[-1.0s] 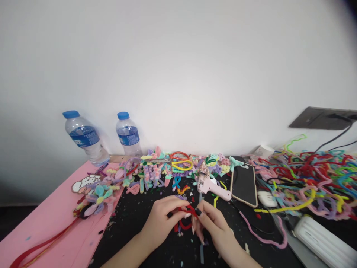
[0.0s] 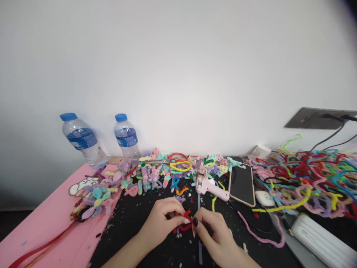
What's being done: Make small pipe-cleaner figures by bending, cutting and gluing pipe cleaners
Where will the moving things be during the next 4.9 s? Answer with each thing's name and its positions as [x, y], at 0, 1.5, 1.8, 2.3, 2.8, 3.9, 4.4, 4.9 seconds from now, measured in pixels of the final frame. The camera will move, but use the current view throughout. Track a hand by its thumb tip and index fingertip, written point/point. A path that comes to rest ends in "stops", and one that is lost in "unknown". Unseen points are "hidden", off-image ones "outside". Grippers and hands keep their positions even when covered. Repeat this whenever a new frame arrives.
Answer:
red pipe cleaner: [187, 220] [177, 210] [176, 212] [176, 211] [176, 211] [179, 211] [181, 213] [188, 224]
yellow pipe cleaner: [214, 204] [204, 199] [200, 201] [197, 209] [197, 210] [189, 212] [197, 216] [199, 238]
left hand: [189, 218]/[189, 221] [180, 195]/[177, 202] [179, 194]/[177, 196] [176, 192]/[173, 192] [174, 191]/[172, 191] [185, 198]/[180, 201] [184, 204]/[182, 208] [194, 225]/[191, 227]
right hand: [196, 221]/[197, 235] [207, 201]/[208, 199] [203, 205]/[200, 204] [205, 213]/[206, 221] [207, 213]/[207, 220] [192, 217]/[194, 226] [194, 222]/[193, 216] [191, 215]/[192, 221]

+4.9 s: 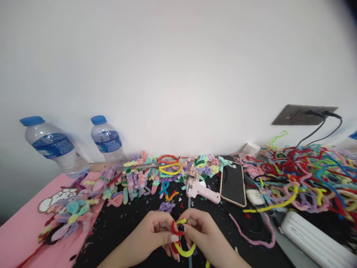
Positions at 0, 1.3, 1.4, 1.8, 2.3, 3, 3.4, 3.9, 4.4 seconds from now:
red pipe cleaner: [175, 235] [167, 259] [167, 260] [171, 249] [176, 236] [176, 233] [161, 241] [164, 229] [164, 230]
yellow pipe cleaner: [185, 252] [178, 235] [179, 235] [182, 232] [178, 216] [183, 214] [182, 227] [179, 224] [178, 226]
left hand: [181, 236]/[179, 238] [184, 243]/[184, 244] [184, 245]/[181, 251] [182, 233]/[175, 253] [177, 217]/[173, 238] [178, 217]/[178, 224] [178, 220]/[178, 229] [171, 211]/[169, 220] [173, 213]/[174, 223]
right hand: [178, 225]/[179, 231] [189, 225]/[180, 221] [190, 222]/[181, 219] [192, 210]/[191, 214] [186, 214]/[187, 213] [183, 224]/[180, 235] [184, 230]/[183, 244] [186, 221]/[190, 228] [182, 217]/[187, 227]

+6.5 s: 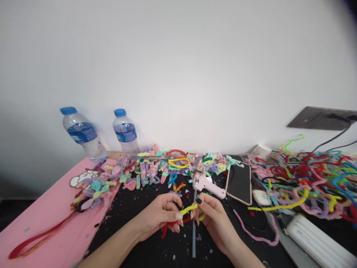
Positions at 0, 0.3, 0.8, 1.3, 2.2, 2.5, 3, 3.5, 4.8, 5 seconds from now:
red pipe cleaner: [168, 226] [168, 225] [179, 215] [180, 214] [187, 214] [186, 215] [175, 234] hidden [181, 222] [182, 222]
yellow pipe cleaner: [189, 209] [195, 198] [205, 206] [204, 207] [209, 198] [209, 199] [204, 209] [204, 206] [199, 222] [200, 224]
left hand: [184, 215]/[180, 206] [183, 213]/[180, 205] [187, 221]/[185, 211] [183, 212]/[186, 211] [185, 221]/[190, 209] [185, 227]/[192, 214] [189, 219]/[187, 232] [187, 218]/[184, 230] [181, 207]/[181, 218] [182, 208]/[181, 218]
right hand: [199, 199]/[198, 208] [201, 199]/[194, 203] [192, 206]/[192, 209] [194, 206]/[192, 208] [199, 198]/[199, 200] [198, 200]/[199, 201] [192, 209]/[193, 212] [193, 207]/[195, 212] [189, 210]/[184, 208] [191, 208]/[187, 210]

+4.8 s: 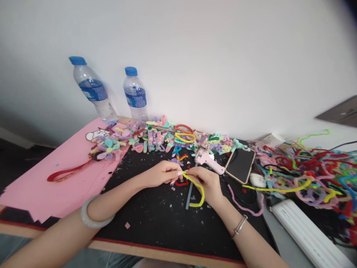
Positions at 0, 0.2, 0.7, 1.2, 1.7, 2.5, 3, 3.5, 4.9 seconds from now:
yellow pipe cleaner: [197, 186] [197, 188] [193, 194] [179, 182] [190, 174] [188, 194] [186, 196] [190, 184] [197, 175]
left hand: [183, 172]/[181, 181] [184, 173]/[181, 181] [183, 176]/[179, 183] [184, 180]/[180, 185] [187, 178]/[184, 184] [187, 183]/[180, 188] [187, 185]/[180, 190] [187, 186]/[183, 192] [185, 171]/[181, 178]
right hand: [190, 176]/[185, 174] [192, 175]/[188, 176] [189, 180]/[184, 178] [187, 180]/[184, 183] [194, 174]/[192, 177] [187, 191]/[184, 182] [186, 193]/[185, 189] [190, 185]/[189, 192] [194, 176]/[191, 181]

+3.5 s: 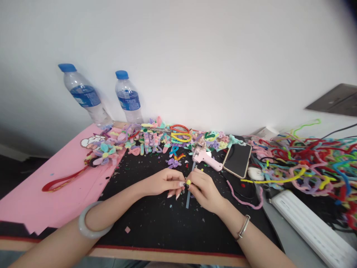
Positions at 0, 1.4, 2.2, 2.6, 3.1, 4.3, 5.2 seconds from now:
red pipe cleaner: hidden [181, 177] [178, 181] [189, 192] [187, 181] [186, 184] [185, 177]
yellow pipe cleaner: [188, 182] [194, 173] [187, 182] [184, 182] [183, 178] [178, 187] [175, 183]
left hand: [185, 184]/[182, 191] [182, 170]/[179, 177] [184, 173]/[181, 178] [188, 183]/[184, 182] [186, 174]/[182, 175] [185, 178]/[179, 179] [184, 171]/[177, 176]
right hand: [188, 184]/[188, 191] [191, 174]/[190, 179] [189, 178]/[188, 177] [187, 179]/[190, 180] [188, 178]/[188, 185] [192, 174]/[195, 185] [195, 174]/[195, 180]

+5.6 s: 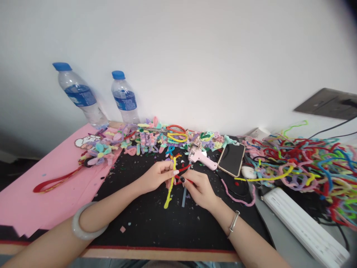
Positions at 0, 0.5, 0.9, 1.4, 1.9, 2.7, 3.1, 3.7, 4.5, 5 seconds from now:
yellow pipe cleaner: [171, 185] [169, 179] [174, 180] [180, 183] [189, 175] [189, 176] [189, 175] [190, 173] [189, 175] [190, 178]
left hand: [180, 172]/[174, 178] [177, 166]/[172, 170] [177, 166]/[174, 171] [178, 168]/[175, 172] [178, 168]/[175, 173] [180, 170]/[178, 177] [180, 174]/[174, 181] [180, 170]/[177, 178] [181, 174]/[179, 178] [179, 167]/[174, 175]
right hand: [184, 180]/[180, 185] [194, 168]/[190, 177] [181, 183]/[183, 184] [178, 186]/[184, 189] [188, 174]/[185, 173] [187, 172]/[185, 174] [186, 171]/[185, 173] [187, 171]/[186, 170] [185, 171]/[186, 175] [182, 177]/[182, 177]

